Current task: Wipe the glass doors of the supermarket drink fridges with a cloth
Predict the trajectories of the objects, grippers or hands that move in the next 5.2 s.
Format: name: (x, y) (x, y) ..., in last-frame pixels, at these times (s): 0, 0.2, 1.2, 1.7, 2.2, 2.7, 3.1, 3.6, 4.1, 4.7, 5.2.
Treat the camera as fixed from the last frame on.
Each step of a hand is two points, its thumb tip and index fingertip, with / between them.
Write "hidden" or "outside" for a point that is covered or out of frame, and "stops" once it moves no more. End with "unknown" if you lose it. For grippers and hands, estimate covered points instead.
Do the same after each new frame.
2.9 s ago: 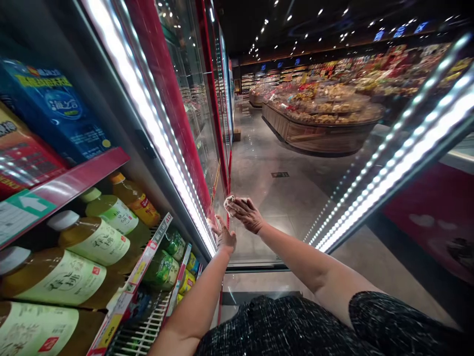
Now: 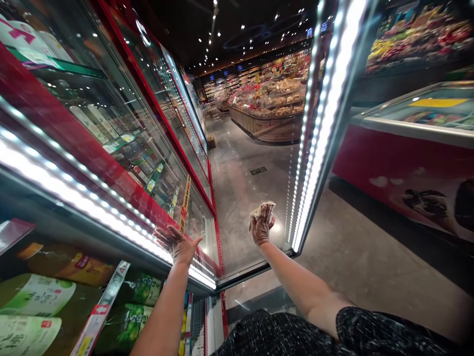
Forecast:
beige cleaning cloth: (263, 213) (262, 207) hidden (292, 204) (303, 190) (315, 185) (319, 182) (304, 194) (297, 189) (293, 192) (284, 195)
left hand: (199, 235)/(168, 226) (199, 235)/(167, 226) (204, 231)/(172, 222) (204, 231)/(173, 223) (205, 232)/(172, 227) (205, 232)/(171, 231) (207, 232)/(172, 233) (209, 231)/(173, 229) stops

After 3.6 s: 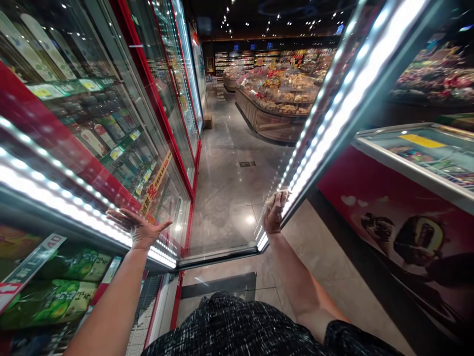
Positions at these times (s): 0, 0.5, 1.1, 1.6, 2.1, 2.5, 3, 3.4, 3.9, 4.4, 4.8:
beige cleaning cloth: (278, 200) (273, 193) (267, 195) (257, 197) (253, 196) (247, 197) (238, 198) (225, 207) (213, 212) (200, 214) (185, 214)
left hand: (171, 216)/(130, 207) (172, 216)/(129, 208) (172, 215)/(128, 208) (173, 215)/(128, 208) (172, 222)/(131, 209) (173, 222)/(133, 210) (173, 223)/(133, 209) (172, 222)/(137, 209) (167, 223)/(139, 210) (159, 224)/(141, 209) (154, 226)/(143, 210)
right hand: (269, 206)/(278, 193) (262, 201)/(274, 188) (256, 202)/(266, 190) (248, 203)/(255, 192) (246, 204)/(244, 193) (239, 206)/(235, 195) (234, 208)/(224, 201) (226, 212)/(213, 210) (214, 219)/(202, 217) (201, 222)/(188, 220) (188, 223)/(174, 221)

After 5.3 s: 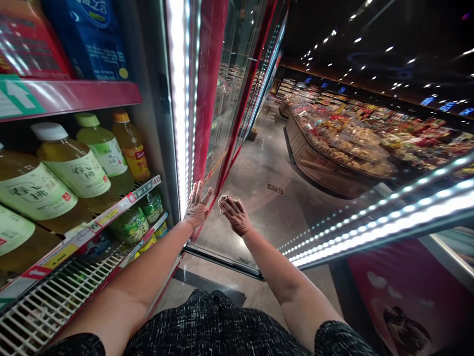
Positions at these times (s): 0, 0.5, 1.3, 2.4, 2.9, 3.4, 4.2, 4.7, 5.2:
beige cleaning cloth: (228, 205) (219, 200) (207, 194) (202, 186) (215, 194) (217, 203) (243, 207) (259, 216) (274, 224)
left hand: (206, 207)/(212, 190) (198, 205)/(209, 190) (189, 177)/(203, 168) (190, 182)/(202, 169) (199, 192)/(201, 168) (204, 203)/(203, 181) (221, 212)/(202, 185) (227, 211)/(200, 185) (230, 213)/(200, 185)
right hand: (226, 212)/(219, 204) (217, 208)/(210, 199) (204, 204)/(196, 195) (194, 193)/(188, 187) (212, 204)/(205, 193) (215, 212)/(207, 202) (239, 218)/(234, 206) (256, 226)/(248, 214) (270, 233)/(260, 222)

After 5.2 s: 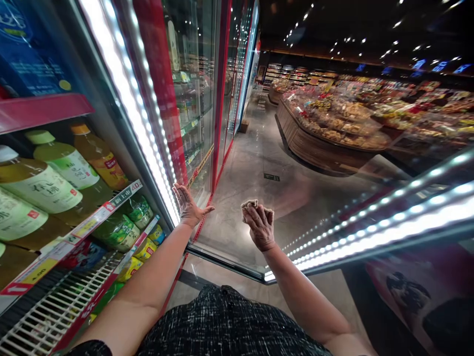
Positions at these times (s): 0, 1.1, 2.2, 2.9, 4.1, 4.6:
beige cleaning cloth: (255, 212) (291, 219) hidden (329, 232) (320, 233) (309, 230)
left hand: (214, 207)/(180, 185) (216, 201)/(182, 185) (216, 199)/(187, 187) (216, 200)/(194, 189) (226, 207)/(197, 191) (223, 208)/(196, 192)
right hand: (253, 220)/(241, 211) (277, 224)/(281, 212) unknown

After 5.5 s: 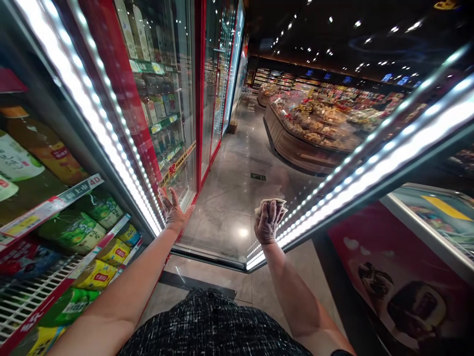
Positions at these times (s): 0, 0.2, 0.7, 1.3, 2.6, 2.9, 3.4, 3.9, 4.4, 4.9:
beige cleaning cloth: (270, 210) (259, 216) (244, 212) (234, 211) (209, 195) (201, 194) (185, 192) (171, 194) (159, 192) (148, 191)
left hand: (193, 205)/(171, 186) (190, 207)/(172, 189) (184, 209)/(175, 191) (183, 202)/(172, 187) (171, 207)/(172, 189) (170, 208)/(171, 190) (163, 208)/(170, 194) (166, 220)/(172, 202) (174, 230)/(177, 208) unknown
right hand: (258, 215)/(261, 204) (251, 220)/(248, 210) (238, 217)/(233, 206) (230, 216)/(223, 207) (205, 202)/(195, 193) (199, 202)/(188, 193) (183, 201)/(172, 192) (170, 202)/(157, 194) (157, 200)/(146, 192) (145, 198)/(136, 192)

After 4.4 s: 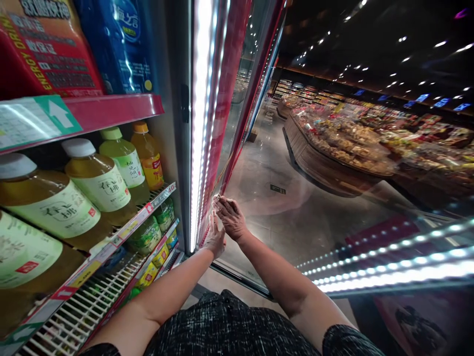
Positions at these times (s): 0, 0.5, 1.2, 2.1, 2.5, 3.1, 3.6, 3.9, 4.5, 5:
beige cleaning cloth: (222, 206) (209, 202) (212, 183) (240, 204) (260, 212) (285, 233) (309, 247) (331, 249) (371, 257) (386, 261)
right hand: (219, 213)/(211, 204) (205, 209)/(199, 202) (209, 194)/(201, 184) (240, 216)/(233, 205) (255, 222)/(253, 212) (281, 242)/(279, 233) (304, 252)/(301, 242) (316, 253)/(317, 240) (339, 252)/(371, 250) (367, 263)/(390, 255)

